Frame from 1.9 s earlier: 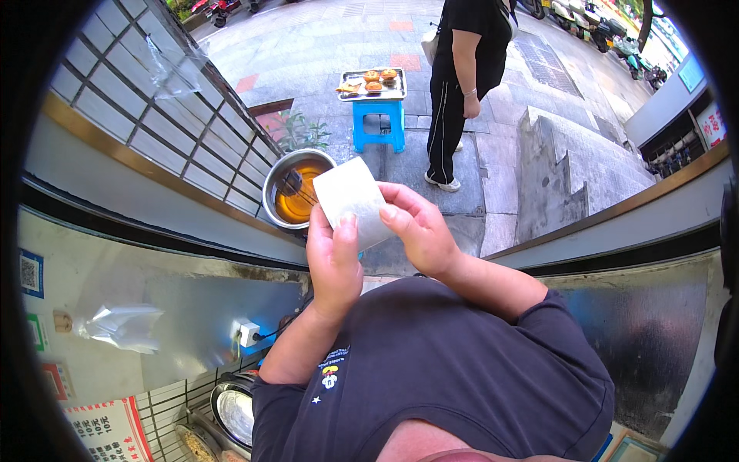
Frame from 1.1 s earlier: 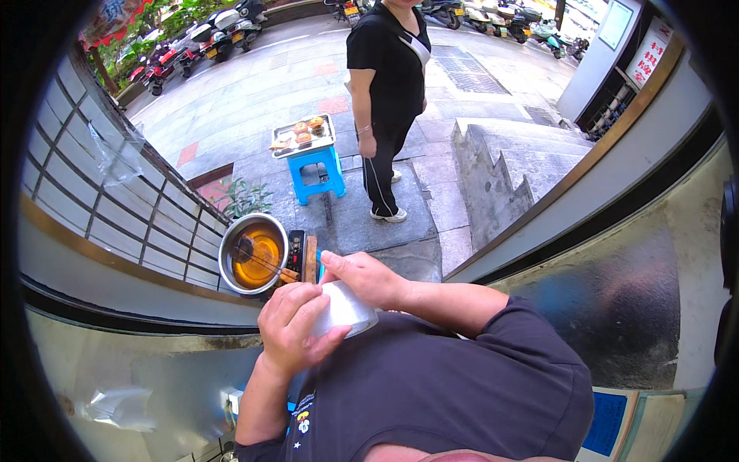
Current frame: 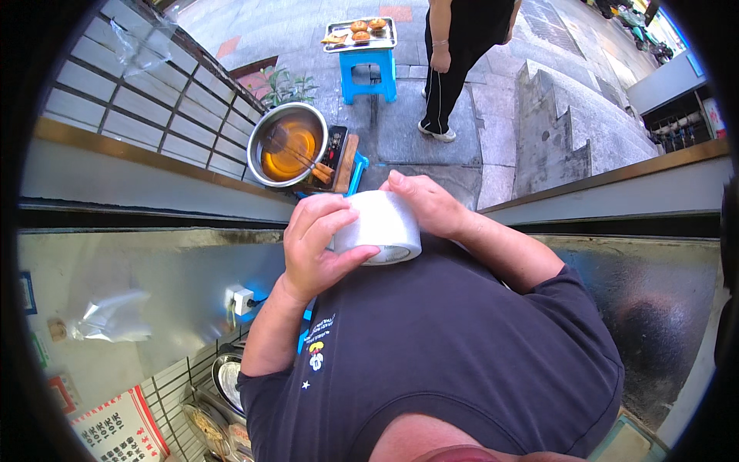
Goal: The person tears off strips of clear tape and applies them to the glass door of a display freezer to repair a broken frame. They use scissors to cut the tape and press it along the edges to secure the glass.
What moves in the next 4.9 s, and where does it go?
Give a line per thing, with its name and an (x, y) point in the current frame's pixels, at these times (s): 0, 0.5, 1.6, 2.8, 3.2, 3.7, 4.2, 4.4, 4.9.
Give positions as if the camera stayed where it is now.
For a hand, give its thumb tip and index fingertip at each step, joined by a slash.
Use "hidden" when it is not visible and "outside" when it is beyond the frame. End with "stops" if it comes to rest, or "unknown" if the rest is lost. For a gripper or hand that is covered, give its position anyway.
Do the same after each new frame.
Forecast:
roll of clear tape: (378, 228) (377, 224) (384, 223) (356, 162) (351, 150) (350, 149) (354, 158) (356, 162) (366, 148)
left hand: (376, 251)/(349, 218) (373, 234)/(354, 199) (356, 209)/(358, 184) (335, 168)/(346, 146) (352, 173)/(349, 142) (348, 163)/(346, 136) (340, 167)/(346, 144) (338, 163)/(347, 146) (348, 169)/(361, 145)
right hand: (395, 174)/(375, 209) (375, 177)/(363, 205) (374, 212)/(368, 223) (365, 215)/(358, 193) (370, 187)/(350, 161) (365, 184)/(347, 159) (369, 212)/(363, 190) (372, 215)/(368, 197) (391, 173)/(370, 164)

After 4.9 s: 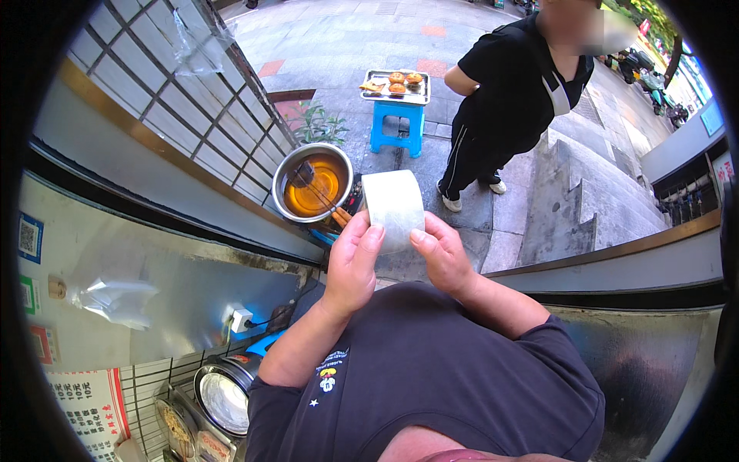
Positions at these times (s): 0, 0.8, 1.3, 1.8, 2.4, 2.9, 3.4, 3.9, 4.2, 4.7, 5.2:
roll of clear tape: (394, 210) (381, 216) (381, 221) (387, 221) (385, 222) (384, 223) (396, 217) (403, 213) (402, 213) (406, 211) (418, 205)
left hand: (376, 227)/(390, 207) (365, 230)/(375, 211) (357, 224)/(373, 210) (371, 230)/(378, 214) (381, 242)/(379, 223) (369, 228)/(378, 212) (396, 236)/(390, 215) (394, 219)/(396, 206) (400, 226)/(395, 206) (384, 214)/(370, 195) (394, 229)/(391, 226)
right hand: (412, 236)/(394, 224) (405, 232)/(382, 221) (407, 227)/(383, 221) (416, 228)/(389, 226) (412, 230)/(389, 231) (407, 233)/(387, 226) (418, 230)/(397, 225) (422, 220)/(402, 217) (421, 225)/(403, 215) (402, 245)/(404, 216) (403, 243)/(409, 212)

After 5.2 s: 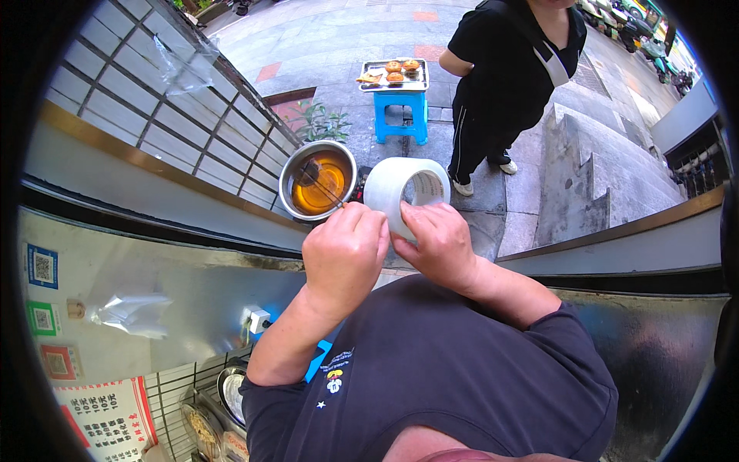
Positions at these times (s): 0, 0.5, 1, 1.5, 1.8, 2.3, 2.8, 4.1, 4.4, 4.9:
roll of clear tape: (406, 196) (396, 214) (396, 213) (414, 259) (419, 269) (415, 272) (417, 258) (425, 260) (414, 240) (368, 194)
left hand: (382, 224)/(378, 221) (380, 221)/(372, 208) (381, 213)/(382, 195) (379, 246)/(398, 229) (376, 267)/(390, 255) (379, 267)/(375, 265) (407, 289)/(405, 240) (412, 265)/(414, 249) (397, 256)/(401, 245) (377, 219)/(368, 191)
right hand: (397, 236)/(398, 204) (396, 238)/(394, 213) (391, 233)/(387, 219) (408, 226)/(402, 235) (395, 227)/(398, 248) (380, 224)/(390, 249) (387, 207)/(394, 246) (395, 204)/(404, 237) (407, 197)/(402, 225) (386, 225)/(378, 197)

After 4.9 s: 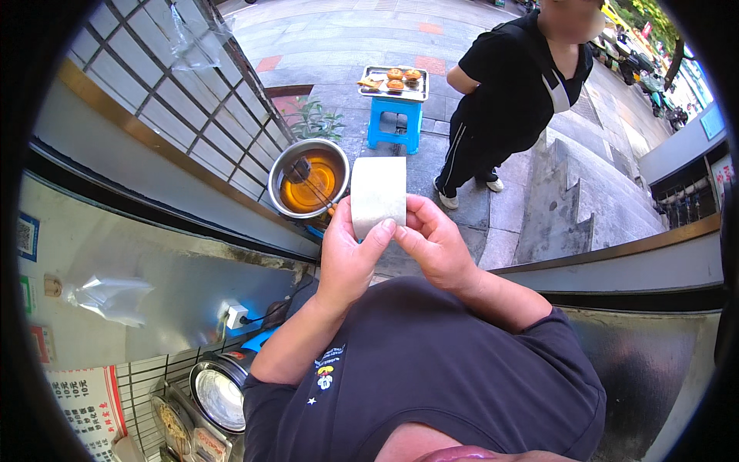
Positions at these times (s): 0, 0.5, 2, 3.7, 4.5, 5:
roll of clear tape: (379, 196) (375, 233) (393, 291) (382, 279) stops
left hand: (387, 222)/(377, 193) (379, 232)/(375, 220) (397, 298)/(397, 276) (392, 287)/(391, 269) stops
right hand: (394, 229)/(386, 200) (409, 228)/(415, 220) (409, 270)/(410, 261) (414, 277)/(421, 271) (403, 275)/(406, 268) (416, 278)/(419, 270)

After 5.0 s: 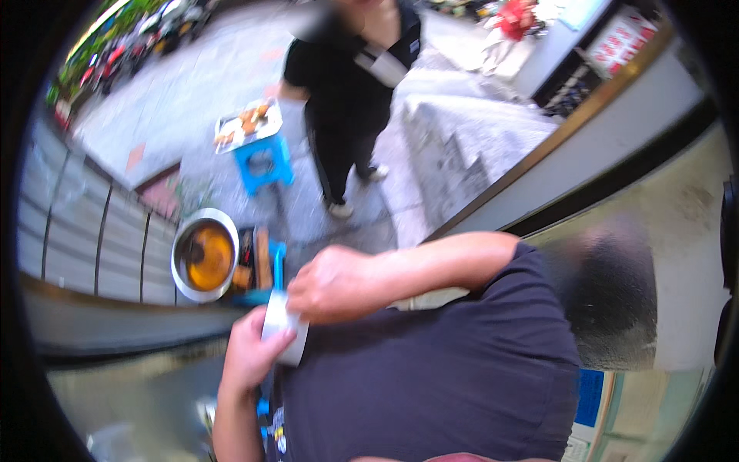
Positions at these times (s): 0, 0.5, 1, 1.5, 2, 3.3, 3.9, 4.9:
left hand: (295, 330)/(291, 313) (306, 334)/(301, 323) (307, 333)/(300, 324) (301, 329)/(295, 319) (302, 327)/(294, 319) (303, 343)/(293, 319) stops
right hand: (314, 313)/(312, 305) (315, 310)/(310, 304) (321, 312)/(319, 307) (311, 310)/(310, 302) (315, 310)/(312, 304) (300, 301)/(298, 296) (312, 308)/(306, 302) (307, 305)/(308, 299)

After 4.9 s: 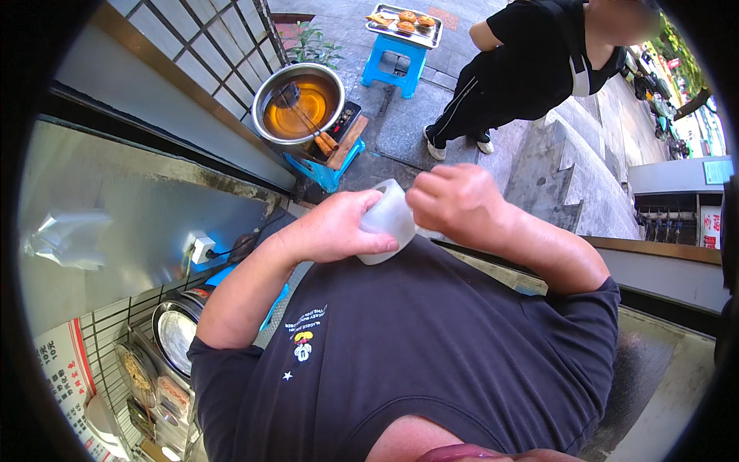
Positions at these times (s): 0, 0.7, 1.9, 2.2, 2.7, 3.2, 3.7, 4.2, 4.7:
roll of clear tape: (386, 221) (380, 222) (378, 221) (380, 224) (379, 233) (373, 228) (374, 225) (356, 209) (352, 216)
left hand: (395, 246)/(390, 215) (392, 247)/(388, 215) (387, 244)/(379, 224) (386, 245)/(380, 223) (372, 237)/(382, 220) (364, 231)/(365, 222) (371, 226)/(365, 220) (367, 221)/(359, 205) (362, 231)/(351, 213)
right hand: (422, 210)/(431, 206) (416, 219)/(417, 212) (415, 214)/(420, 209) (415, 224)/(405, 208) (398, 223)/(388, 211) (393, 206)/(385, 207) (391, 204)/(382, 205) (383, 219)/(391, 214) (396, 206)/(402, 205)

